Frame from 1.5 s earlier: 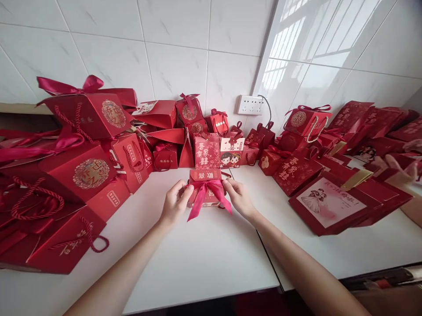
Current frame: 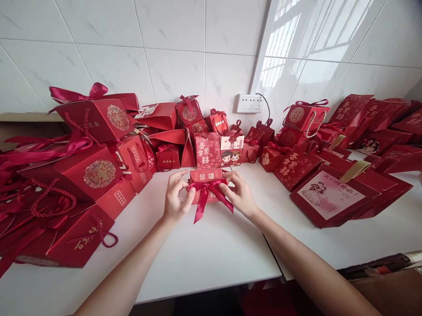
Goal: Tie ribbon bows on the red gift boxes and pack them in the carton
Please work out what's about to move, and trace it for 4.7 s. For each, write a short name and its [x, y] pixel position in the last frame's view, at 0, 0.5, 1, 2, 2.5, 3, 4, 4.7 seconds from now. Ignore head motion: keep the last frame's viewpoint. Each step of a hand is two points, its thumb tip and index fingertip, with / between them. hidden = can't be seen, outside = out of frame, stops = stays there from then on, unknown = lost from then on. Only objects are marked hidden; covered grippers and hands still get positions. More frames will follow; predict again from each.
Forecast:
left hand: [192, 188]/[189, 193] [190, 183]/[187, 195] [205, 195]/[193, 170] [201, 187]/[200, 187] [201, 186]/[200, 186] [201, 185]/[200, 186] [199, 187]/[193, 193] [199, 184]/[192, 190]
right hand: [221, 184]/[226, 189] [222, 181]/[225, 192] [218, 185]/[221, 194] [217, 204]/[220, 209] [221, 203]/[228, 208] [225, 206]/[234, 207] [218, 184]/[225, 191] [222, 181]/[229, 189]

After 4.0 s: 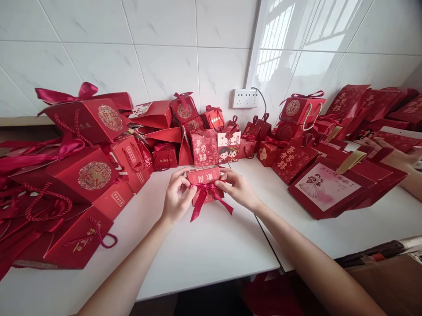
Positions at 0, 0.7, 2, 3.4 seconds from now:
red gift box with white label and ribbon bow: [205, 185] [206, 183] [205, 182] [245, 191]
left hand: [195, 184]/[190, 191] [196, 182]/[189, 188] [190, 180]/[187, 185] [178, 177]/[177, 181]
right hand: [214, 181]/[222, 188] [218, 178]/[226, 186] [211, 199]/[216, 162] [267, 186]/[236, 186]

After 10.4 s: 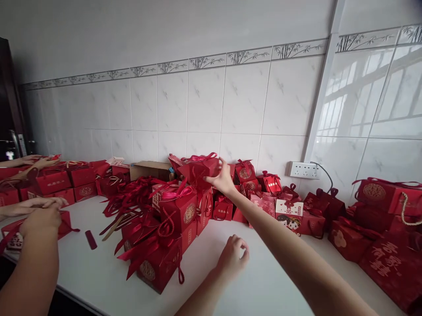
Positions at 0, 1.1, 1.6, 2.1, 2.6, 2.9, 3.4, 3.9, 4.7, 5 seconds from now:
red gift box with gold round emblem and ribbon: [200, 171] [265, 260] [249, 253] [256, 264] [270, 271] [280, 278] [272, 279] [277, 291] outside outside
left hand: [247, 252]/[249, 251] [249, 231]/[245, 253] [236, 223]/[230, 230] [248, 235]/[241, 245] [222, 194]/[220, 203] [271, 191]/[275, 189] [243, 218]/[231, 230] [261, 272]/[246, 279] [258, 311]/outside [265, 314]/outside
right hand: [204, 178]/[218, 156] [286, 242]/[301, 273] [291, 248]/[299, 279] [258, 265]/[267, 296] [340, 226]/[343, 235] [295, 188]/[280, 191] [324, 213]/[341, 239] [290, 289]/[293, 284] outside outside

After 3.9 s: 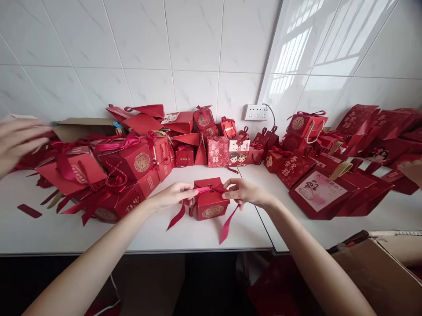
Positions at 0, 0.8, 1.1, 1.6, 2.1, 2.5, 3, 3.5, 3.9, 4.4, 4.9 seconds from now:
red gift box with gold round emblem and ribbon: [211, 199] [216, 226] [216, 228] stops
left hand: [201, 192]/[191, 200] [196, 213]/[184, 228] [199, 213]/[189, 221] [199, 215]/[198, 218] [199, 217]/[196, 223] [198, 218]/[195, 224] [198, 218]/[195, 224] [198, 216]/[197, 220] [229, 207]/[235, 199] [227, 205]/[230, 203] [210, 202]/[208, 202]
right hand: [219, 196]/[226, 193] [238, 219]/[244, 226] [233, 204]/[234, 209] [243, 217]/[249, 233] [235, 219]/[242, 226] [242, 225]/[249, 232] [247, 216]/[252, 234] [242, 218]/[242, 228] [235, 210]/[233, 220] [220, 211]/[224, 215] [214, 213]/[217, 206]

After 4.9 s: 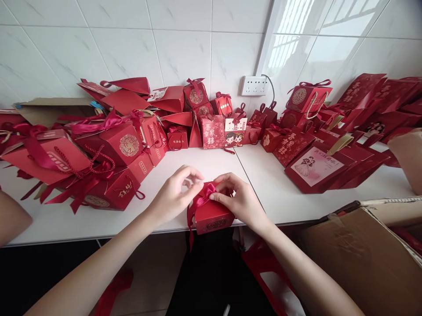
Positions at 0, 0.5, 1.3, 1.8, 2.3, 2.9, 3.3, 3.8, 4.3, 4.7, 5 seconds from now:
left hand: [205, 183]/[203, 184] [202, 205]/[188, 217] [207, 181]/[202, 192] [207, 187]/[204, 189] [198, 196]/[197, 201] [207, 180]/[206, 181] [202, 197]/[201, 200] [209, 189]/[212, 198] [207, 186]/[211, 197] [207, 186]/[210, 199] [203, 185]/[205, 198]
right hand: [210, 194]/[213, 187] [211, 190]/[213, 191] [214, 188]/[210, 193] [214, 189]/[210, 192] [213, 190]/[207, 192] [214, 191]/[208, 195] [214, 191]/[211, 193] [216, 188]/[213, 193] [218, 198]/[218, 197] [220, 194]/[220, 202] [231, 192]/[228, 201]

